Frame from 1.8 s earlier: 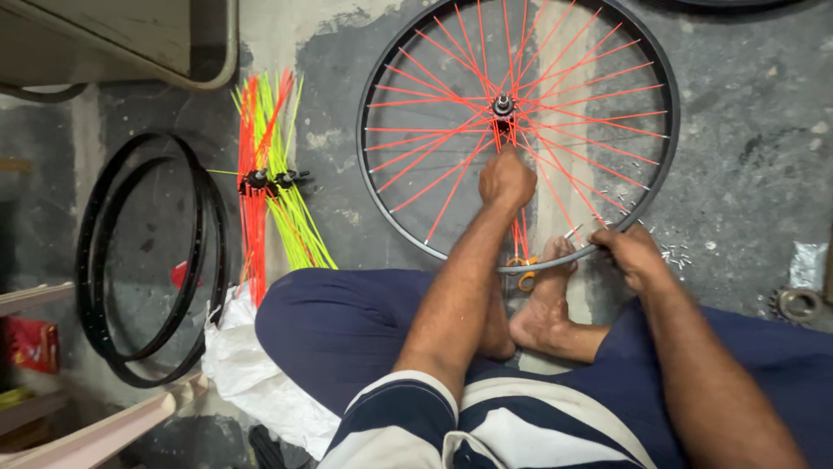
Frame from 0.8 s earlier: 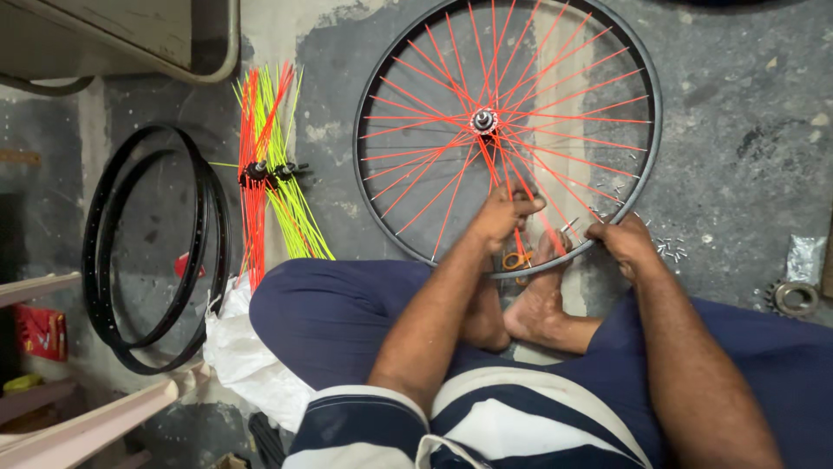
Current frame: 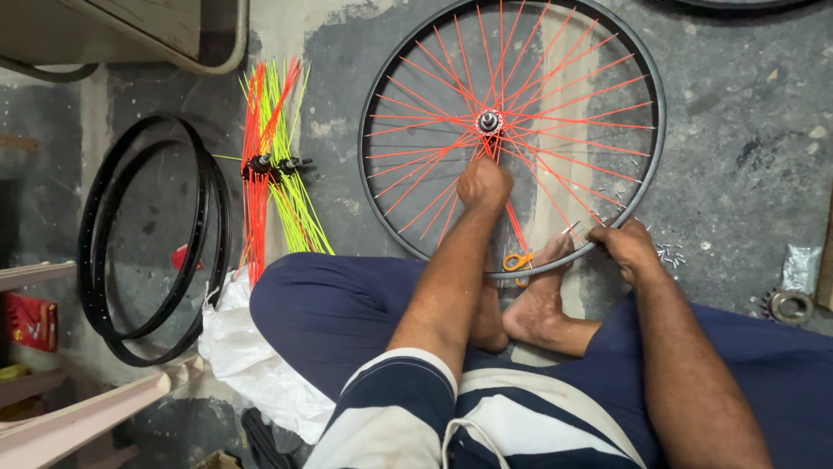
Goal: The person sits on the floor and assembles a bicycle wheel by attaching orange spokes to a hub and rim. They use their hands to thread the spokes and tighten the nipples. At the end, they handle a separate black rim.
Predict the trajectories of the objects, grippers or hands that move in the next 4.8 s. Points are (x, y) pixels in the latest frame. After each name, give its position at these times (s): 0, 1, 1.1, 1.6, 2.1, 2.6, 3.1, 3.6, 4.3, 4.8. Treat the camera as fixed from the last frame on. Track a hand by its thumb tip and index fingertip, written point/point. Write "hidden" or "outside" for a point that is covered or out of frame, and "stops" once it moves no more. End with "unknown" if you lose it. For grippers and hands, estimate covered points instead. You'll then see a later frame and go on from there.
bicycle wheel with orange spokes: (508, 128) (504, 123) (505, 123) (501, 120) (506, 114) (497, 113) stops
left hand: (501, 168)/(491, 168) (504, 185)/(502, 186) (498, 197)/(494, 192) (550, 238)/(535, 232) (590, 210)/(575, 205) (594, 201)/(573, 195) stops
right hand: (591, 233)/(593, 229) (582, 229)/(582, 226) (584, 230)/(584, 228) (583, 226)/(588, 223) (636, 194)/(627, 202) (636, 218)/(635, 213) (617, 219)/(619, 220) (605, 225)/(609, 216) stops

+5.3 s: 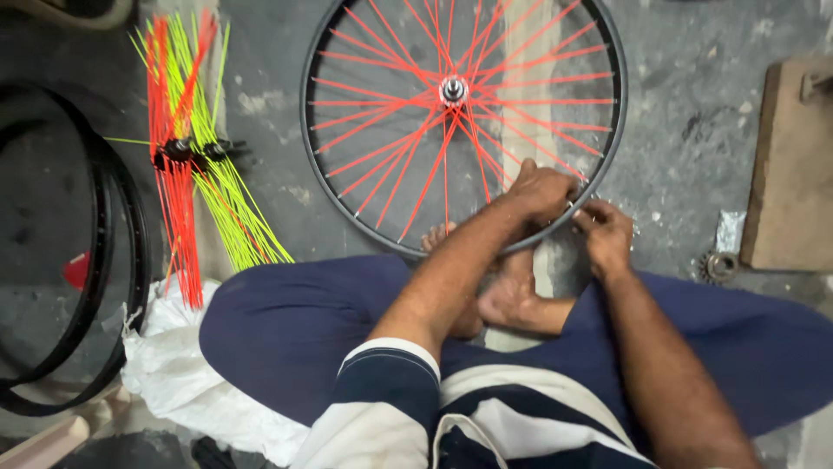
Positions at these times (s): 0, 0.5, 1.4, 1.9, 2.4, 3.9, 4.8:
bicycle wheel with orange spokes: (461, 96) (464, 108) (466, 111) (467, 111) (471, 111) (485, 99) (491, 96)
left hand: (574, 212)/(567, 199) (572, 208)/(564, 206) (575, 210)/(569, 207) (574, 211)/(569, 205) (578, 205)/(573, 203) (510, 179)/(499, 175) (580, 201)/(569, 191)
right hand: (575, 214)/(579, 205) (575, 221)/(580, 210) (584, 229)/(581, 218) (579, 223)/(574, 222) (580, 223)/(575, 214) (588, 211)/(584, 203) (621, 210)/(621, 201)

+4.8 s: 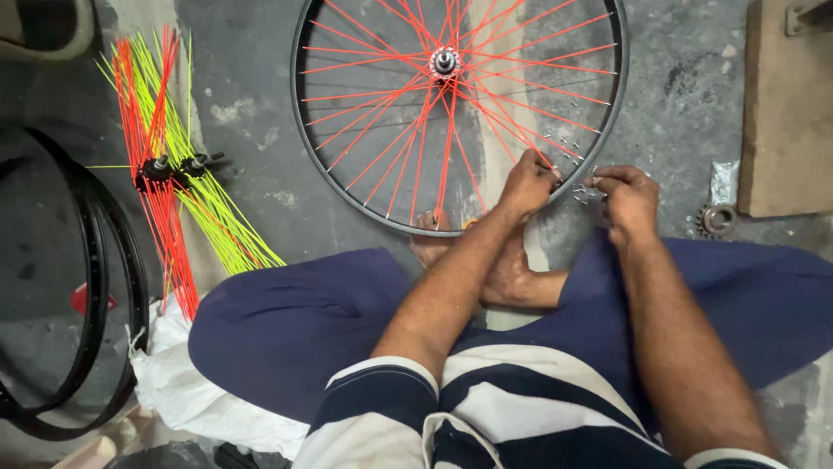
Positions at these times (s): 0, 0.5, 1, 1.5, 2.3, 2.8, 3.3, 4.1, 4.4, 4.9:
left hand: (558, 175)/(547, 166) (555, 171)/(540, 163) (554, 171)/(540, 162) (553, 171)/(539, 162) (558, 192)/(563, 170) (556, 188)/(563, 168) (556, 188)/(561, 168) (553, 186)/(560, 174) (556, 189)/(562, 175) (556, 192)/(562, 175)
right hand: (600, 180)/(599, 171) (577, 185)/(581, 179) (565, 191)/(572, 182) (561, 190)/(576, 184) (563, 192)/(568, 185) (559, 199)/(566, 190) (557, 201)/(564, 192) (570, 210)/(563, 201) (569, 205)/(566, 198) (565, 196)/(561, 193)

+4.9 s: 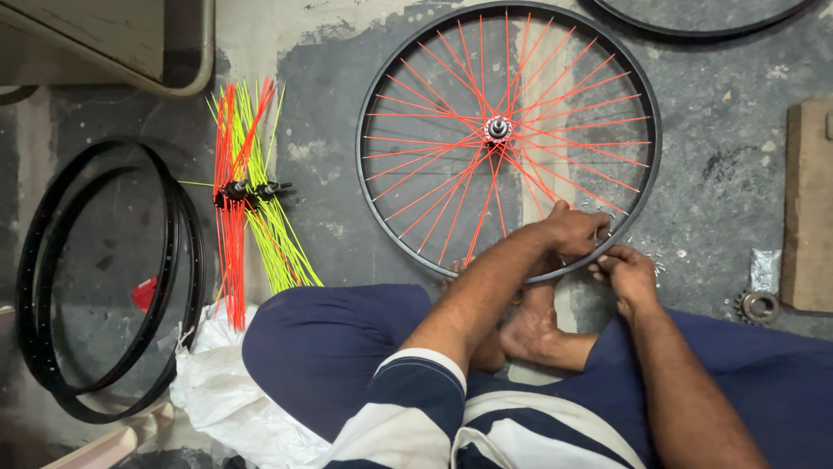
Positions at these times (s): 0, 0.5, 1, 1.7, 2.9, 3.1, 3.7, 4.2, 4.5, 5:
bicycle wheel with orange spokes: (506, 139) (507, 138) (508, 137) (509, 138) (516, 133) (520, 132) (487, 152) stops
left hand: (593, 251)/(600, 236) (594, 254)/(599, 237) (592, 250)/(599, 237) (552, 189)/(559, 172) (525, 236)/(509, 221) (543, 246)/(532, 239) (593, 219)/(581, 215) (595, 221)/(578, 216) (593, 221)/(575, 217) (605, 235)/(600, 218)
right hand: (602, 257)/(598, 253) (602, 255)/(597, 252) (602, 256)/(599, 249) (599, 255)/(596, 251) (602, 250)/(596, 241) (607, 247)/(602, 240) (630, 233)/(628, 224) (611, 236)/(630, 226) (607, 238)/(625, 229) (604, 240)/(609, 234)

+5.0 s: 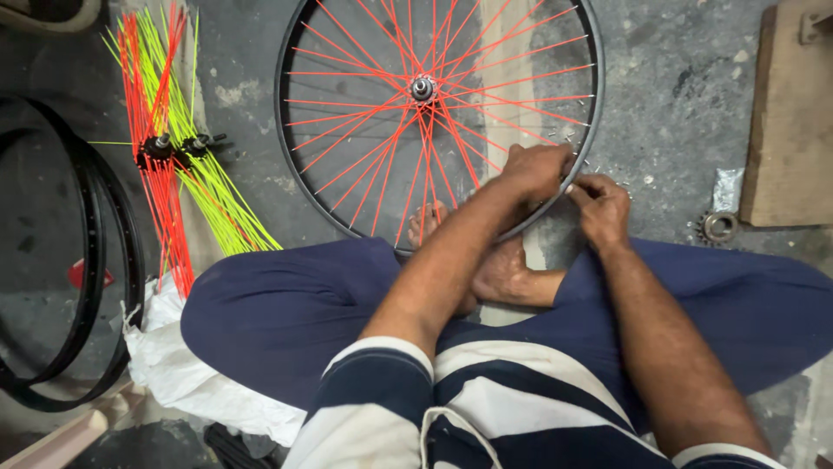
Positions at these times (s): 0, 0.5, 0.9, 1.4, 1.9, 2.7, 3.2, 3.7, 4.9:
bicycle wheel with orange spokes: (437, 95) (439, 98) (441, 98) (442, 97) (440, 105) (446, 111) (452, 106) (458, 98) (454, 67)
left hand: (569, 184)/(563, 165) (562, 183)/(565, 160) (570, 180)/(570, 164) (560, 180)/(571, 165) (557, 181)/(567, 170) (561, 189)/(569, 168) (555, 171)/(565, 155) (487, 155)/(476, 152) (552, 163)/(539, 156)
right hand: (569, 188)/(574, 182) (567, 194)/(572, 184) (565, 194)/(572, 185) (601, 181)/(604, 172) (633, 181)/(631, 179) (609, 179)/(616, 164) (576, 194)/(576, 190) (579, 187)/(578, 182) (560, 183)/(578, 173)

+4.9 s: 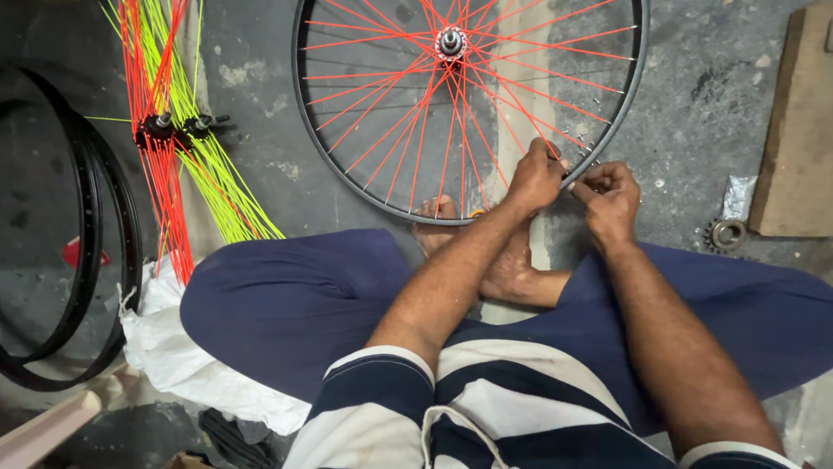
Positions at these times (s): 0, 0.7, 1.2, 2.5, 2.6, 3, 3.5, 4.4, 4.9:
left hand: (563, 162)/(550, 155) (565, 159)/(552, 154) (566, 154)/(560, 143) (574, 181)/(576, 157) (572, 183)/(574, 158) (572, 172)/(578, 152) (570, 170)/(579, 152) (567, 174)/(579, 157) (566, 177)/(578, 159)

